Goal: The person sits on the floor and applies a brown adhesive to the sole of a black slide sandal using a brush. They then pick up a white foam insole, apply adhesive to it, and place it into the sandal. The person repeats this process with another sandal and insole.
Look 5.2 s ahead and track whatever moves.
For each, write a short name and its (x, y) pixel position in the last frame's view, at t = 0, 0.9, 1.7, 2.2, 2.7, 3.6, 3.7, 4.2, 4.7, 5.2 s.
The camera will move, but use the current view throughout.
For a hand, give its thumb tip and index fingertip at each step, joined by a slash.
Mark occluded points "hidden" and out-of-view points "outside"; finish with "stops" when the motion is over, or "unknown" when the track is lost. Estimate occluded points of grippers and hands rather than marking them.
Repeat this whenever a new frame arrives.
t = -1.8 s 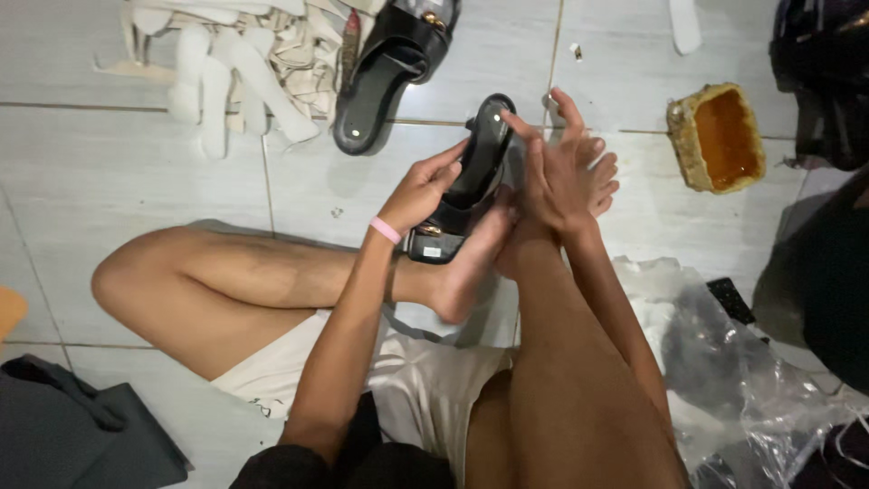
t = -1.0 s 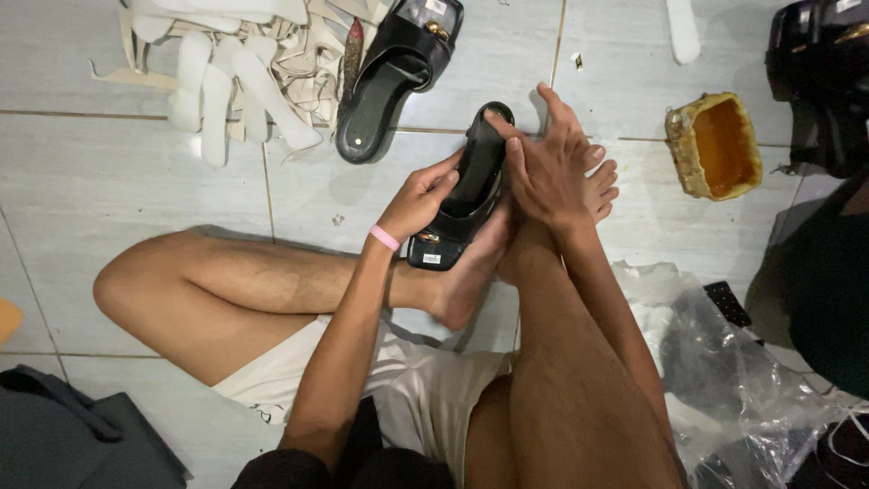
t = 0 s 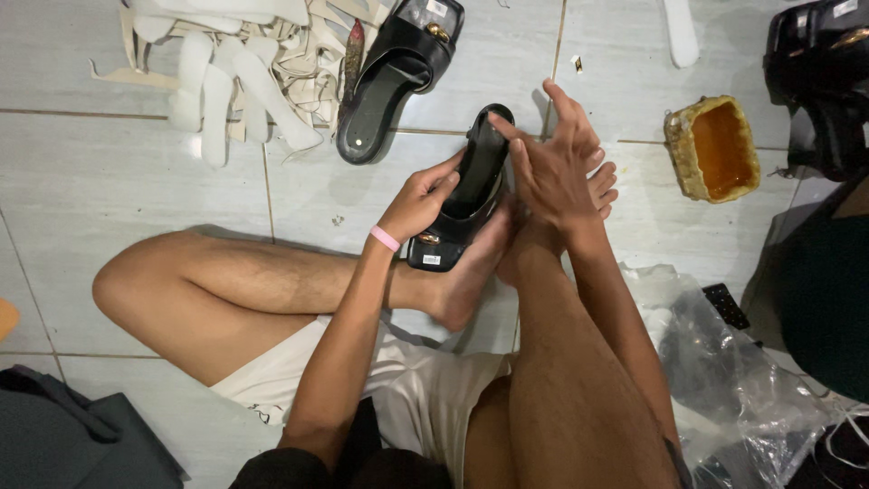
black slide sandal with gold buckle: (464, 193) (471, 197) (468, 199) (470, 197) (476, 198) (514, 200) (516, 202) (511, 206) (487, 211) (481, 211)
left hand: (457, 177)/(466, 148) (465, 183)/(474, 154) (461, 182)/(471, 155) (465, 183)/(474, 156) (469, 183)/(476, 157) (504, 222)/(509, 184) (509, 222)/(514, 184) (501, 237)/(497, 193) (479, 249)/(477, 201) (471, 250)/(471, 200)
right hand: (512, 143)/(492, 125) (516, 148)/(504, 127) (512, 149)/(494, 131) (521, 144)/(512, 129) (601, 149)/(595, 131) (785, 239)/(773, 214) (783, 244)/(771, 222) (829, 302)/(824, 248) (528, 202)/(502, 185) (525, 183)/(506, 161)

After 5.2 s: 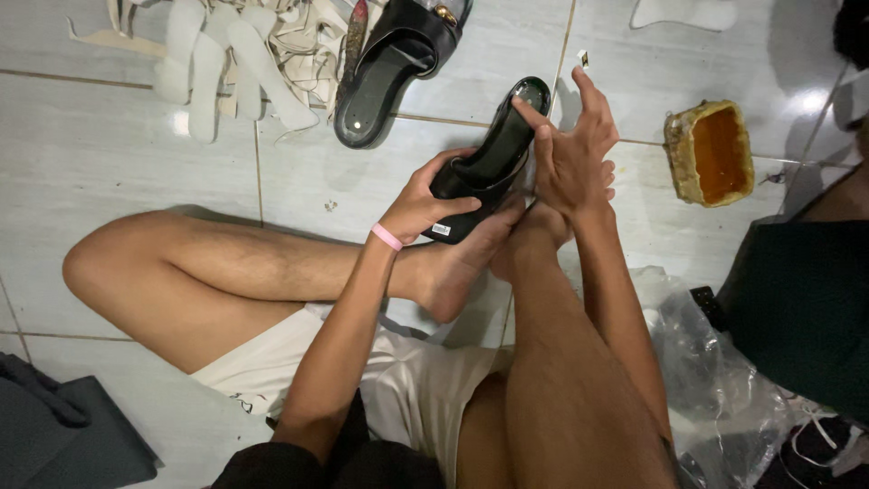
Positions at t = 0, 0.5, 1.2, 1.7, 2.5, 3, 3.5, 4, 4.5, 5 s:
black slide sandal with gold buckle: (489, 163) (483, 167) (489, 165) (486, 169) (499, 180) (499, 186) (518, 185) (520, 182) (523, 180) (527, 180)
left hand: (476, 207)/(477, 152) (470, 208)/(474, 155) (475, 206)/(479, 154) (472, 206)/(476, 157) (352, 173)/(428, 104) (421, 149)/(505, 133) (448, 139)/(529, 133) (457, 131)/(534, 131) (456, 123)/(540, 131) (465, 124)/(546, 127)
right hand: (540, 131)/(519, 108) (535, 136)/(517, 113) (543, 127)/(525, 107) (531, 144)/(514, 124) (641, 183)/(615, 137) (612, 272)/(584, 237) (557, 243)/(542, 214) (569, 263)/(554, 239) stops

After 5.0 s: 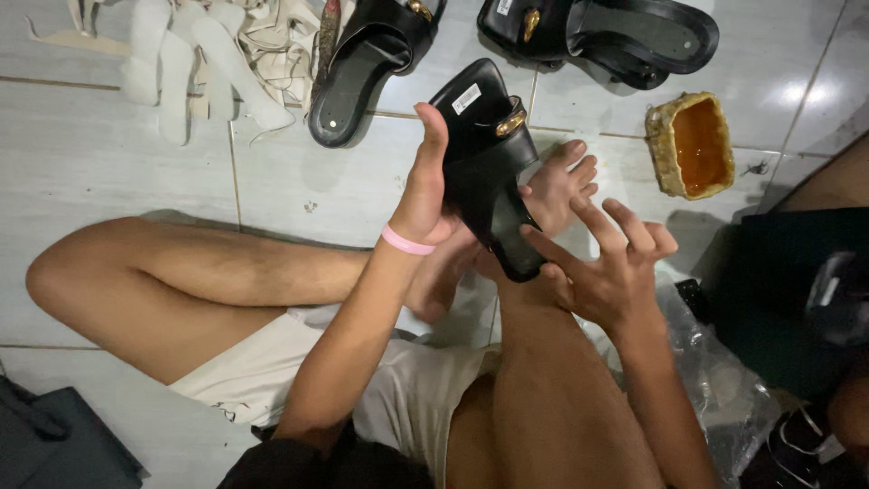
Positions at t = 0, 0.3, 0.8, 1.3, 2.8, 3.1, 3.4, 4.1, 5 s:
black slide sandal with gold buckle: (489, 168) (500, 170) (500, 176) (511, 173) (524, 188) (523, 200) (527, 204) (511, 209) (501, 206)
left hand: (415, 108)/(509, 111) (431, 114)/(517, 112) (432, 118)/(520, 120) (446, 111)/(538, 121) (467, 158)/(542, 152) (460, 158)/(545, 154) (464, 160)/(546, 158) (441, 159)/(537, 174) (429, 163)/(517, 157)
right hand: (541, 258)/(529, 227) (533, 227)/(526, 203) (541, 242)/(531, 222) (544, 227)/(540, 204) (732, 209)/(727, 185) (734, 194)/(716, 173) (752, 204)/(738, 178) (775, 223)/(763, 196) (556, 232)/(531, 202)

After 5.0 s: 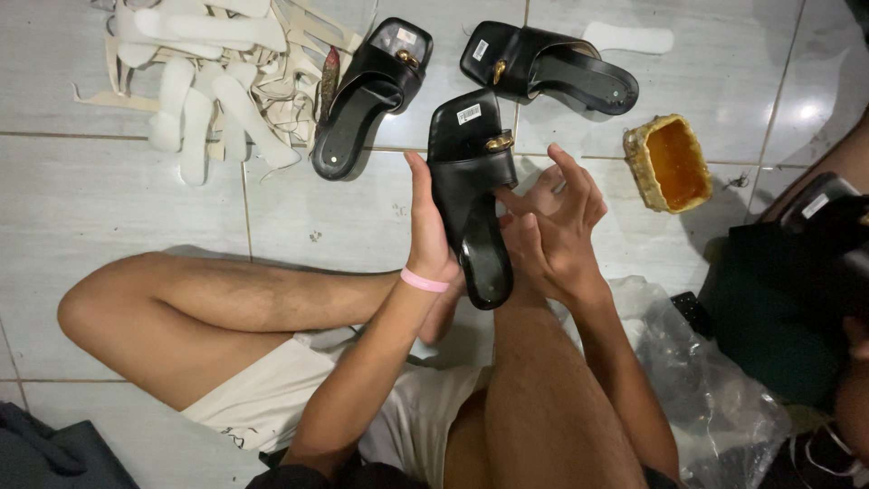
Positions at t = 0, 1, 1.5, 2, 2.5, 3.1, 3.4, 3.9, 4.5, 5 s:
black slide sandal with gold buckle: (472, 196) (452, 184) (411, 180) (394, 190) (386, 185) (386, 179) (390, 181) (390, 183) (389, 182) (408, 178)
left hand: (401, 157)/(485, 149) (390, 144)/(467, 145) (380, 167)/(377, 166) (416, 270)/(367, 214) (411, 268)/(359, 211) (410, 263)/(361, 204) (412, 265)/(363, 206) (413, 267)/(364, 208) (404, 266)/(361, 208) (381, 250)/(366, 189)
right hand: (525, 216)/(503, 193) (477, 211)/(471, 193) (468, 208)/(453, 187) (425, 206)/(412, 189) (419, 195)/(408, 181) (419, 192)/(413, 179) (419, 190)/(415, 177) (420, 202)/(414, 196) (470, 200)/(461, 192) (662, 177)/(653, 162)

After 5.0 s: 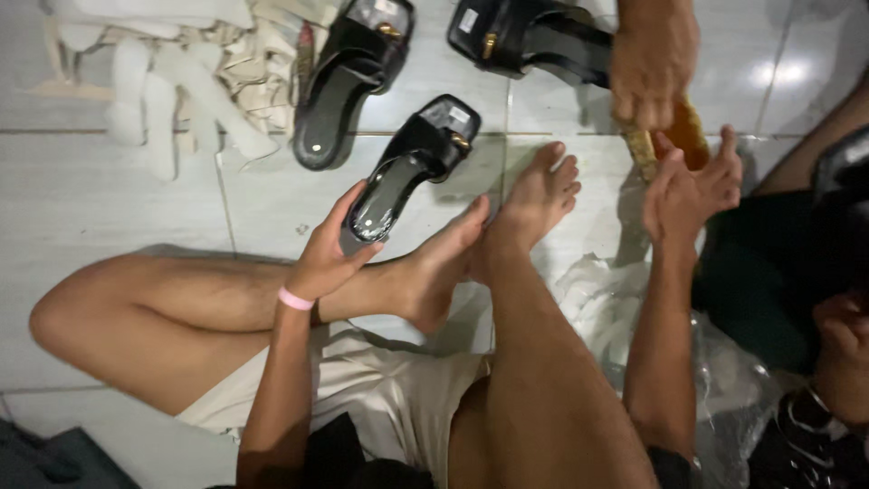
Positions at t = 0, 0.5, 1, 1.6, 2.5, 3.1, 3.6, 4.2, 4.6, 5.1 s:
right hand: (675, 157)/(664, 141) (721, 178)/(714, 159) (774, 203)/(773, 166) (443, 207)/(414, 174) (438, 191)/(411, 156) (430, 191)/(404, 155) (449, 200)/(426, 170) (441, 190)/(415, 159) (432, 188)/(406, 154) (444, 193)/(421, 167)

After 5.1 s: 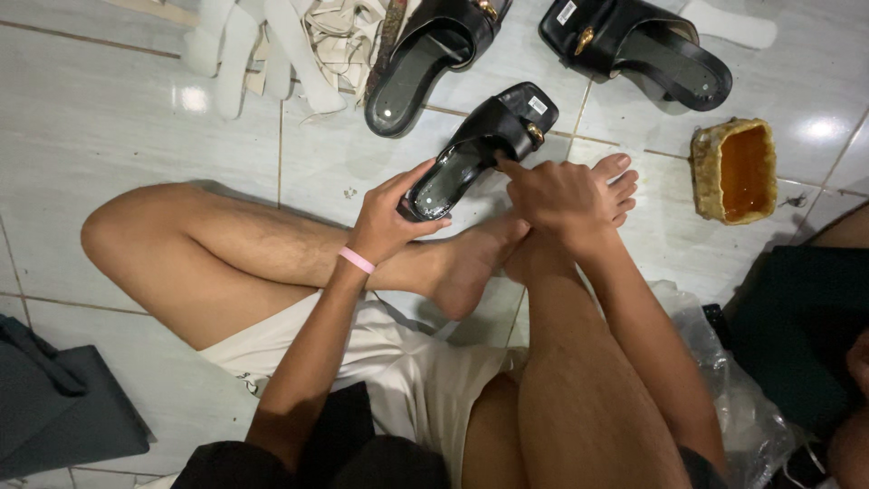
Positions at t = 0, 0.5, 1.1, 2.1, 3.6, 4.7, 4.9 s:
black slide sandal with gold buckle: (479, 149) (511, 137) (524, 136) (527, 135) (527, 100) stops
left hand: (447, 224)/(433, 157) (495, 236)/(463, 159) (502, 233)/(481, 159) (506, 237)/(482, 158) (542, 209)/(491, 137) (548, 207)/(495, 143) (551, 206)/(497, 140)
right hand: (516, 187)/(497, 156) (746, 199)/(745, 176) (819, 200)/(808, 179) (638, 218)/(605, 152) (542, 215)/(532, 192) (540, 180)/(530, 162) (540, 167)/(529, 147)

